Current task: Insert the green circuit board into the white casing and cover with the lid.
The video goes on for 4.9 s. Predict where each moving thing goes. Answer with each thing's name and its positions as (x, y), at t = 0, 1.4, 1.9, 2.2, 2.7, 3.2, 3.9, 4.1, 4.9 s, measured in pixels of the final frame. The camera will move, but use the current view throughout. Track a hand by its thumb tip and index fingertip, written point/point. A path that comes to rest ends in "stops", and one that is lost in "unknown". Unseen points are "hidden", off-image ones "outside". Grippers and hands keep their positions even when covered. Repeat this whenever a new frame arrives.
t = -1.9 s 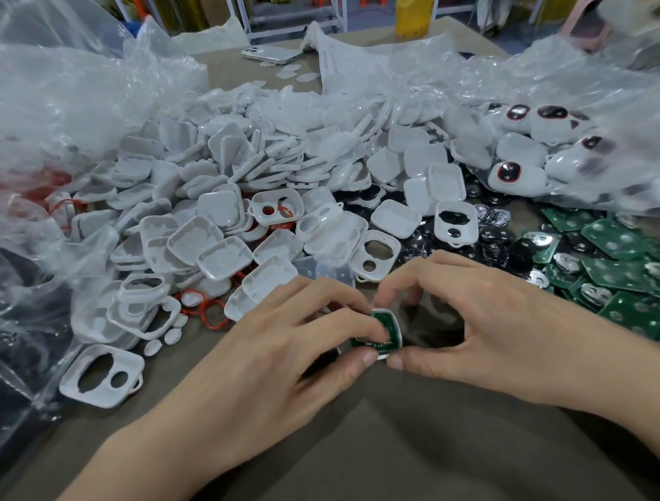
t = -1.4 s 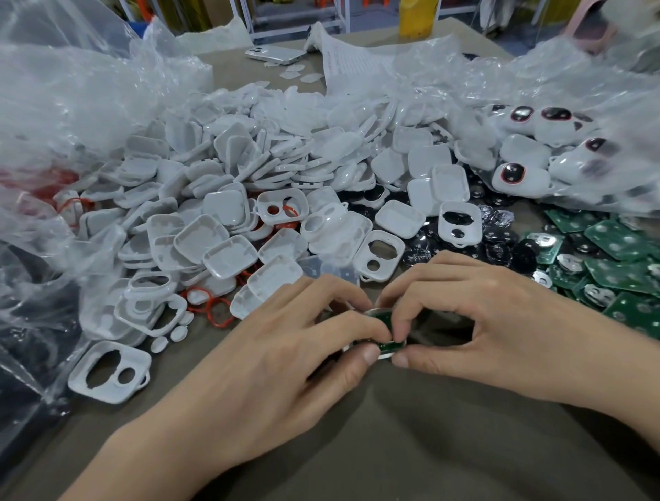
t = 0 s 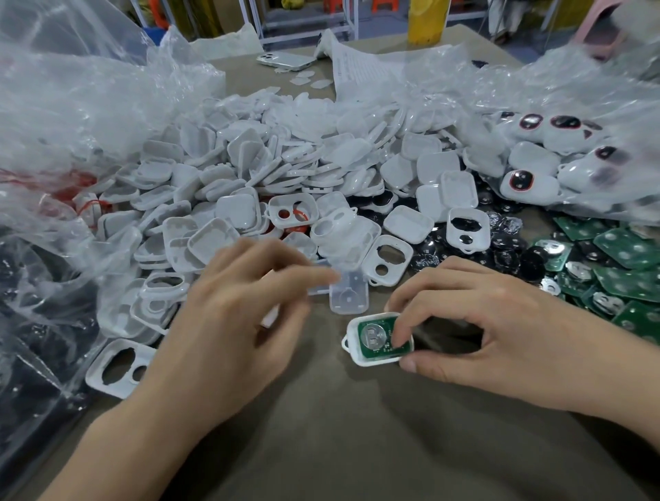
white casing with red-rimmed black button: (377, 340) (387, 337) (387, 337) (387, 337) (387, 337) (387, 337) (391, 337) (388, 340) (393, 342)
white plastic lid: hidden (284, 271) (369, 283) (387, 278) (384, 260) (363, 313) (383, 330) (386, 331) (393, 333)
left hand: (301, 289)/(335, 275) (297, 298)/(286, 280) (365, 307)/(364, 295) (369, 298)/(372, 296) (380, 305)/(375, 260) (360, 338)/(367, 312) (378, 355)/(390, 340) (383, 359)/(394, 348) (381, 353)/(389, 344)
right hand: (401, 375)/(391, 350) (413, 323)/(387, 231) (404, 287)/(383, 257) (402, 278)/(395, 263) (422, 268)/(405, 249) (414, 352)/(387, 245) (396, 368)/(361, 274) (396, 367)/(361, 277) (399, 365)/(364, 308)

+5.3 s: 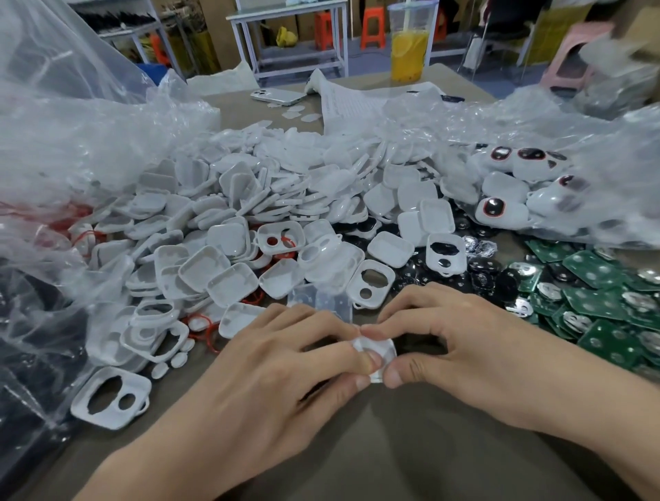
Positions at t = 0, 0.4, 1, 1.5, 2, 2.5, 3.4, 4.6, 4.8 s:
white casing with red-rimmed black button: (375, 365) (374, 365) (364, 366) (368, 358) (364, 342) (365, 341) (367, 321) (356, 247) (365, 251)
white plastic lid: (374, 356) (372, 357) (364, 356) (368, 350) (363, 336) (365, 335) (367, 313) hidden hidden
left hand: (365, 376)/(374, 369) (372, 378)/(377, 375) (378, 369)/(387, 363) (377, 386)/(368, 367) (362, 340)/(356, 334) (364, 343)/(360, 336) (366, 327)/(364, 307) (352, 244)/(354, 237) (369, 246)/(364, 240)
right hand: (376, 383)/(354, 344) (367, 380)/(360, 357) (373, 364)/(373, 353) (383, 369)/(383, 358) (397, 333)/(389, 343) (416, 337)/(394, 343) (391, 320)/(385, 314) (369, 235)/(350, 223) (370, 238)/(357, 233)

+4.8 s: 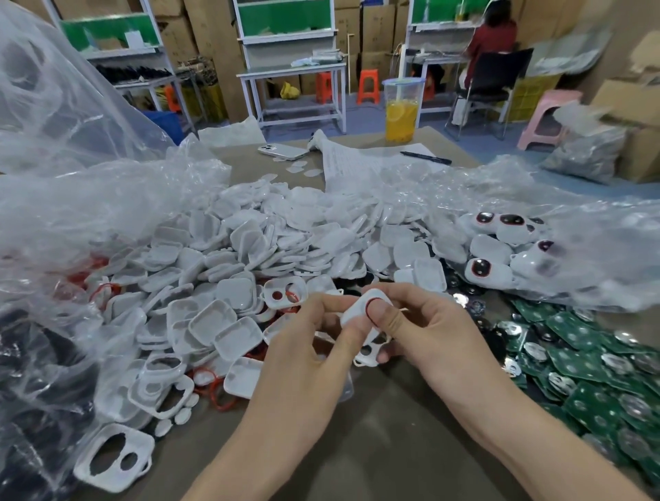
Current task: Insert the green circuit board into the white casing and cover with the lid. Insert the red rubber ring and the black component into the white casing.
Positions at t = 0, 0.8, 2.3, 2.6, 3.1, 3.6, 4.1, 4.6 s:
white casing with red-rimmed black button: (365, 314) (366, 312) hidden hidden (540, 269) stops
white casing with two holes: (285, 292) (285, 292) hidden hidden hidden hidden (298, 304) (334, 295)
clear plastic bag: (570, 238) (570, 238) (570, 238) (570, 238) (603, 255) (583, 262) stops
left hand: (369, 312)/(365, 305) (370, 323)/(372, 311) (308, 317)/(337, 290) (313, 324)/(339, 301) (311, 318)/(339, 302) (300, 308)/(294, 283) (310, 315)/(297, 309) (316, 282)/(343, 282)
right hand: (370, 303)/(358, 295) (373, 296)/(368, 290) (491, 272)/(463, 247) (591, 189)/(603, 166) (528, 287)/(520, 288) (452, 243)/(425, 224) (365, 319)/(369, 305) (377, 273)/(362, 266)

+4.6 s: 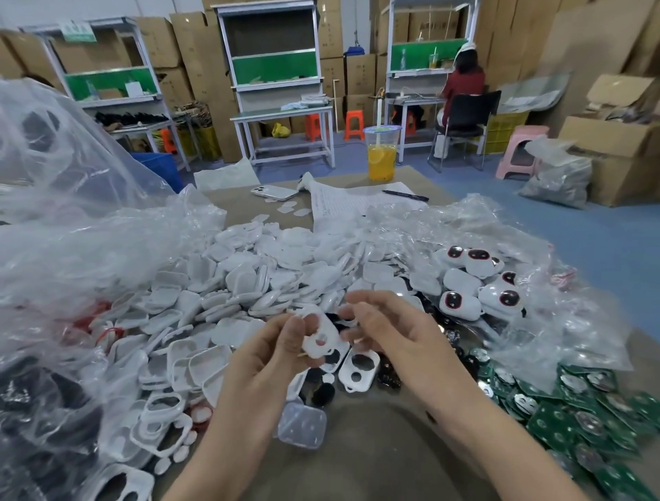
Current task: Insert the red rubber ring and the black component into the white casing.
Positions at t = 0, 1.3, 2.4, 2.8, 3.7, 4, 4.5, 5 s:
white casing with two holes: (318, 333) (381, 304) (350, 327) (349, 333) (384, 315) (367, 334) (358, 348) (366, 342)
black oval component: (323, 395) (319, 396) (299, 329) (310, 329) (387, 428) stops
left hand: (301, 322)/(325, 321) (343, 401)/(341, 359) (298, 317)/(313, 314) (305, 341)/(309, 322) (386, 410)/(385, 412) (287, 360)/(289, 368) (233, 430)/(224, 430) (271, 334)/(265, 349)
right hand: (354, 311)/(341, 305) (396, 288)/(377, 291) (354, 317)/(339, 312) (351, 327)/(337, 325) (374, 320)/(379, 292) (368, 339)/(346, 304) (345, 321)/(322, 330) (354, 317)/(334, 327)

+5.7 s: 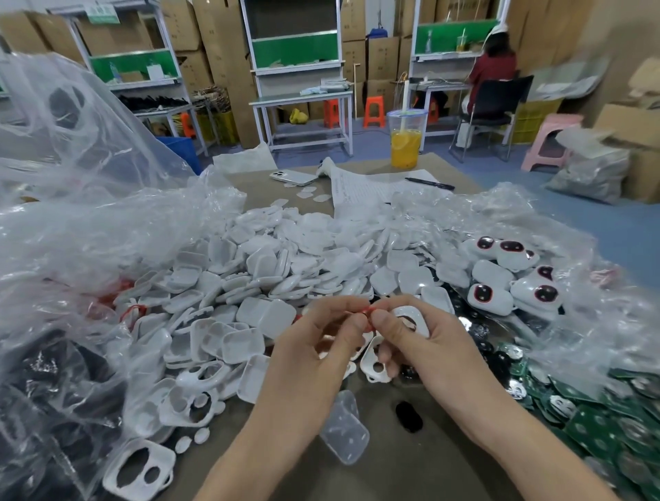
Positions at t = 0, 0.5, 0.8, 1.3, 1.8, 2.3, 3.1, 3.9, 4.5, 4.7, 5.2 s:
white casing with two holes: (408, 325) (413, 322) (414, 323) (417, 326) (414, 330) (407, 341) (371, 325) (367, 329) (371, 333) stops
left hand: (364, 316)/(370, 305) (372, 317)/(373, 313) (370, 314)/(365, 303) (365, 321)/(360, 311) (362, 313)/(366, 320) (356, 305)/(359, 317) (361, 314)/(359, 313) (355, 315)/(357, 316) (363, 330)/(372, 308) stops
right hand: (378, 313)/(367, 314) (374, 315)/(372, 316) (379, 316)/(375, 313) (380, 312)/(372, 311) (377, 314)/(365, 308) (405, 287)/(380, 301) (378, 317)/(358, 299) (368, 324)/(354, 304) (372, 320)/(354, 314) (372, 322)/(351, 321) (374, 324)/(351, 323)

